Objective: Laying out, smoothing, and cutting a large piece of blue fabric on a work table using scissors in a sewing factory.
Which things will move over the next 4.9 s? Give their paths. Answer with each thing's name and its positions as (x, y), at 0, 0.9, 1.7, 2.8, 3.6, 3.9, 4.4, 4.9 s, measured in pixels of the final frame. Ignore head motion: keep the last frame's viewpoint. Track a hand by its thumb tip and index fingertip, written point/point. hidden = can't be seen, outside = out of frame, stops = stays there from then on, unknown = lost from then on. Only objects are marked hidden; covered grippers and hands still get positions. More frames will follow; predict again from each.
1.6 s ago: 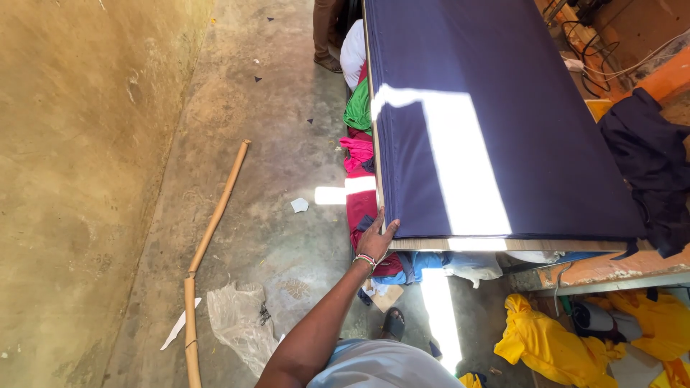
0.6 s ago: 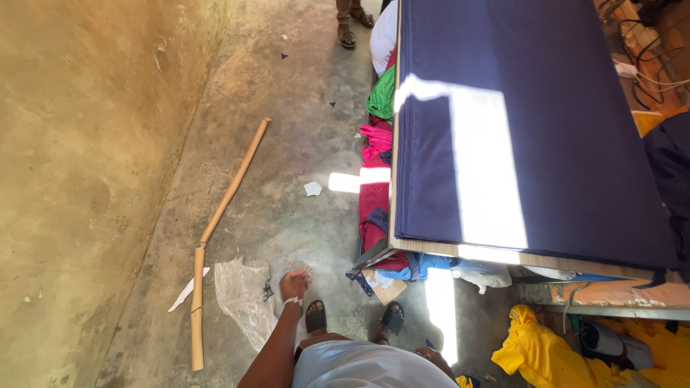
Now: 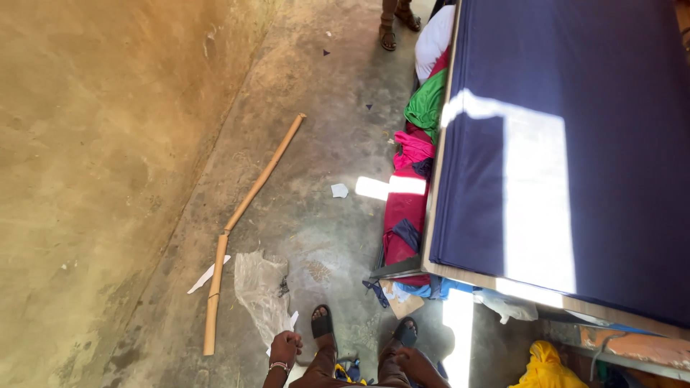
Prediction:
large navy blue fabric sheet: hidden (368, 196) (366, 209) (344, 230) (354, 166) (375, 163) (396, 149) (407, 192)
left hand: (293, 340)/(300, 341) (362, 190)/(365, 199) (336, 304)/(329, 317) (215, 264)/(225, 247) (353, 265)/(354, 259) (319, 235)/(321, 232) (405, 246)/(403, 250) (374, 253)/(378, 244)
right hand: (397, 358)/(396, 363) (360, 168)/(361, 172) (429, 228)/(403, 221) (399, 346)/(387, 322) (346, 297)/(362, 300) (404, 275)/(409, 268) (387, 292)/(392, 294) (417, 299)/(412, 302)

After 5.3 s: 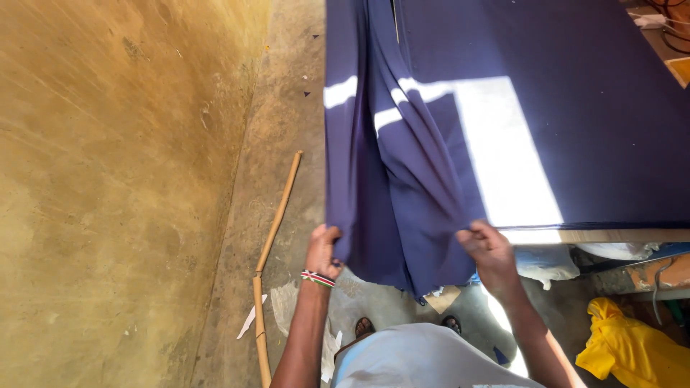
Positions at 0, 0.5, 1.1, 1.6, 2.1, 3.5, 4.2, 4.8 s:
large navy blue fabric sheet: (390, 162) (381, 131) (371, 146) (391, 130) (378, 131) (398, 175) (396, 166) (388, 142)
left hand: (344, 235)/(342, 228) (377, 219)/(380, 216) (337, 231)/(341, 234) (385, 222)/(389, 223) (388, 235)/(395, 236) (389, 237)/(397, 235) (385, 228)/(392, 239) (327, 112)/(321, 125)
right hand: (460, 237)/(460, 233) (400, 240)/(395, 240) (414, 256)/(409, 248) (400, 240)/(406, 241) (397, 248)/(397, 247) (400, 246)/(398, 241) (397, 251)/(391, 239) (400, 239)/(392, 247)

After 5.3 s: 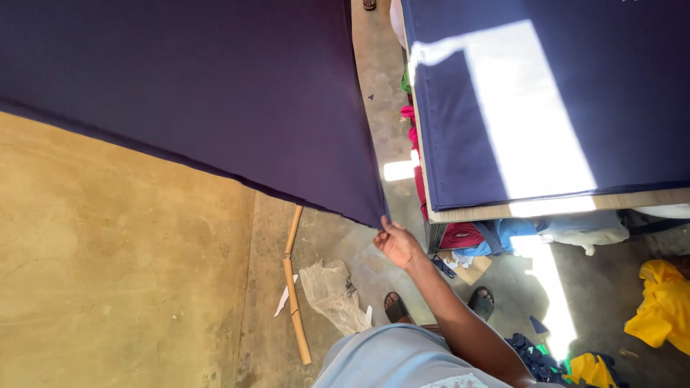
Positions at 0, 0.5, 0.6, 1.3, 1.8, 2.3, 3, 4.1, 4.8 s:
large navy blue fabric sheet: (216, 86) (271, 85) (322, 89) (589, 54) (583, 66) (570, 88) (563, 97) (546, 57) (577, 49)
right hand: (383, 219)/(384, 225) (493, 177)/(493, 184) (545, 173)/(535, 181) outside outside outside outside outside outside

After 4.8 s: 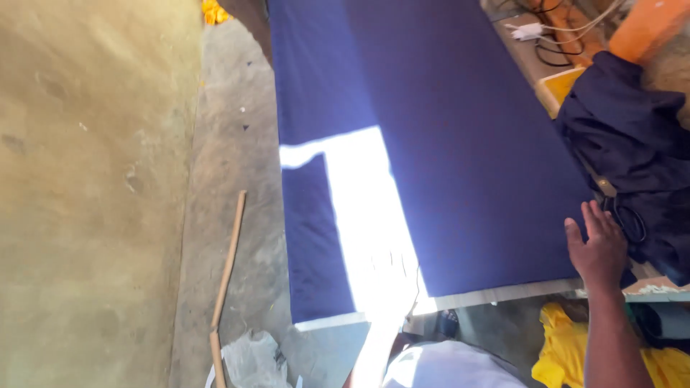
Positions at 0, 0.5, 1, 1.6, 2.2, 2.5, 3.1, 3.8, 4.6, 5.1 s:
large navy blue fabric sheet: (415, 162) (408, 160) (433, 149) (435, 137) (446, 124) (451, 119) (442, 128) (454, 128) (445, 127) (431, 122)
right hand: (567, 221)/(581, 204) (568, 207)/(578, 191) (507, 129)/(508, 109) (515, 123)/(514, 105) (516, 122)/(515, 106) (479, 93)/(481, 78) (479, 59)/(488, 41) (552, 181)/(555, 152) (572, 200)/(571, 173) (573, 199)/(571, 173)

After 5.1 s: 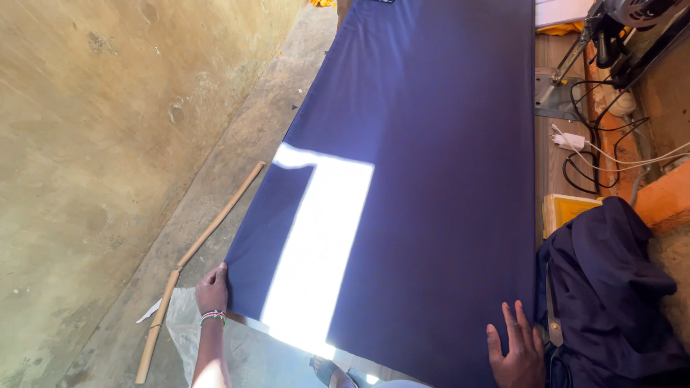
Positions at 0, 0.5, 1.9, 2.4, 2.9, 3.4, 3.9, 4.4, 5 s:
left hand: (222, 266)/(225, 266) (218, 275)/(218, 272) (206, 292)/(203, 287) (206, 292)/(203, 288) (205, 293)/(203, 288) (202, 295)/(203, 290) (199, 296)/(203, 290) (196, 298)/(204, 291) (211, 290)/(208, 284)

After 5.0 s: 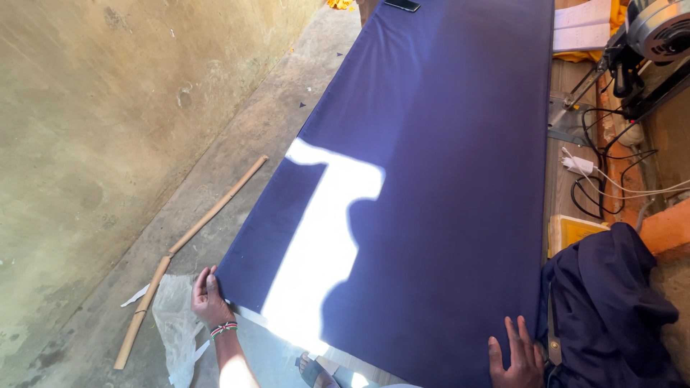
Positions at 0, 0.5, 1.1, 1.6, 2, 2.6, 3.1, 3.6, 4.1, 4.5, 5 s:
large navy blue fabric sheet: (415, 194) (416, 195) (416, 195) (417, 200) (416, 200) (382, 206) (371, 211) (374, 213) (379, 231) (347, 226) (312, 214)
left hand: (209, 276)/(206, 270) (211, 275)/(209, 270) (210, 274)/(210, 270) (210, 276)/(210, 272) (211, 277)/(210, 272) (204, 278)/(207, 271) (203, 280)/(207, 272) (203, 280)/(207, 271) (202, 278)/(206, 270) (199, 277)/(204, 269) (200, 287)/(205, 273)
right hand: (494, 339)/(508, 318) (494, 338)/(508, 317) (493, 338)/(506, 317) (492, 342)/(508, 318) (493, 343)/(508, 319) (483, 342)/(495, 320) (477, 342)/(491, 320) (476, 344)/(489, 322) (480, 344)/(496, 329) (322, 319)/(337, 300) (219, 290)/(234, 269)

